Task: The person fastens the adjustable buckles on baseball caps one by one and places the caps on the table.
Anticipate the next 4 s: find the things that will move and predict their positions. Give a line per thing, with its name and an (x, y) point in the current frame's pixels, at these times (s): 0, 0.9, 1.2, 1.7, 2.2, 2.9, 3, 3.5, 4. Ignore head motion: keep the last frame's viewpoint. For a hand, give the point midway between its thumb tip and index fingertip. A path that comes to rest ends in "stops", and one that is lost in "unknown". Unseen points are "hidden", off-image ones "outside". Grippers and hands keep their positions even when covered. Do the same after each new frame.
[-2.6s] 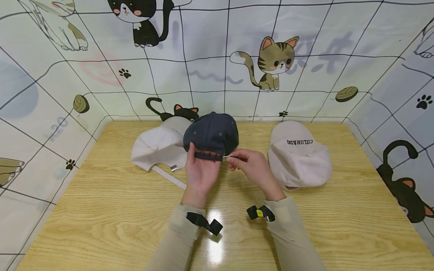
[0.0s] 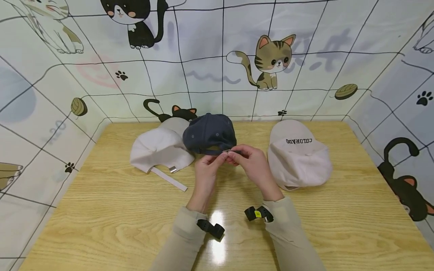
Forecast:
navy baseball cap: (210, 134) (211, 136) (212, 137) (212, 132) (217, 135) (224, 144) (225, 148) (235, 153) (241, 159)
left hand: (228, 154) (229, 157) (229, 158) (213, 147) (196, 144) (212, 148) (214, 150) (216, 148) (230, 155)
right hand: (231, 153) (232, 157) (234, 156) (238, 150) (245, 145) (253, 144) (254, 142) (259, 141) (259, 144)

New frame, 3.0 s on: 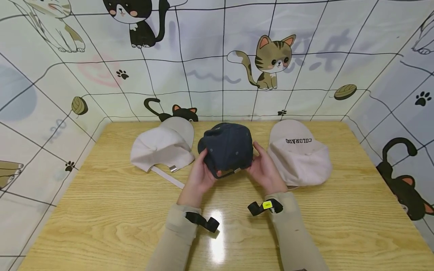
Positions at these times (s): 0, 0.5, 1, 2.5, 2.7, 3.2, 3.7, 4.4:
navy baseball cap: (226, 148) (235, 152) (242, 158) (247, 153) (248, 151) (248, 150) (246, 150) (250, 149)
left hand: (215, 149) (217, 147) (230, 154) (238, 152) (237, 150) (236, 150) (231, 146) (188, 140)

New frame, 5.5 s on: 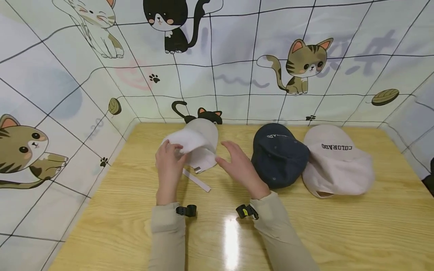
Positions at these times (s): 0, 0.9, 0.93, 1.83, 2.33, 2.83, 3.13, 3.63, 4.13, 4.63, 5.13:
white baseball cap: (191, 145) (196, 145) (196, 145) (198, 147) (203, 143) (211, 140) (211, 138) (210, 136) (208, 132) (211, 132) (218, 132)
left hand: (187, 152) (183, 147) (182, 146) (176, 136) (182, 133) (190, 144) (212, 155) (216, 153) (213, 144) (216, 144) (228, 165)
right hand: (222, 150) (224, 158) (224, 158) (223, 155) (221, 148) (231, 142) (233, 141) (233, 141) (220, 146) (219, 148) (231, 143)

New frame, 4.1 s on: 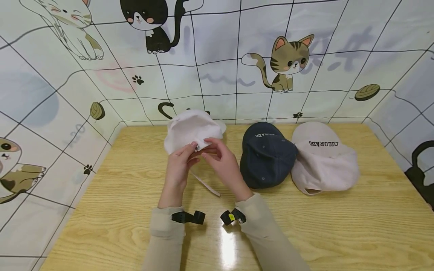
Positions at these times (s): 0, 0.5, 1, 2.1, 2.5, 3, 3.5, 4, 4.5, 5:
white baseball cap: (194, 132) (198, 133) (205, 132) (203, 132) (202, 130) (202, 130) stops
left hand: (200, 144) (203, 145) (217, 166) (211, 164) (206, 153) (209, 154) (210, 155) stops
right hand: (207, 146) (206, 148) (218, 143) (224, 142) (224, 143) (223, 143) (220, 144) (216, 147) (213, 148) (214, 144)

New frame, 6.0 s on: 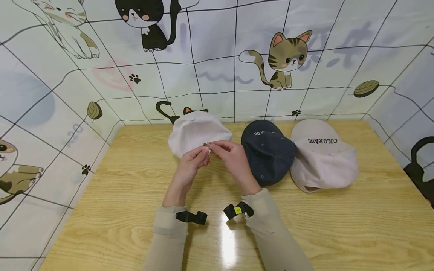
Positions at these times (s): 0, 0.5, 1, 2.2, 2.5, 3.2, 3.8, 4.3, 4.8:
left hand: (211, 152) (208, 152) (205, 159) (193, 158) (207, 159) (193, 165) (209, 159) (209, 159) (207, 156)
right hand: (212, 144) (211, 149) (211, 159) (221, 149) (226, 145) (221, 155) (213, 159) (210, 160) (206, 159)

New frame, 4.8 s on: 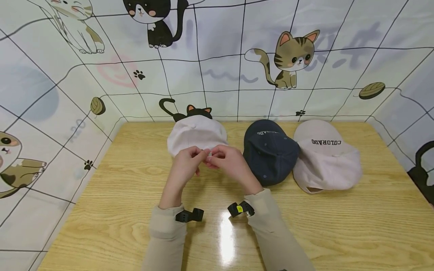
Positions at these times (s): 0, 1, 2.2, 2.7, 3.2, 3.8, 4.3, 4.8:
left hand: (210, 155) (208, 154) (204, 155) (204, 160) (205, 161) (203, 160) (204, 164) (195, 147)
right hand: (210, 157) (210, 159) (211, 161) (220, 153) (214, 157) (213, 158) (219, 155) (224, 147)

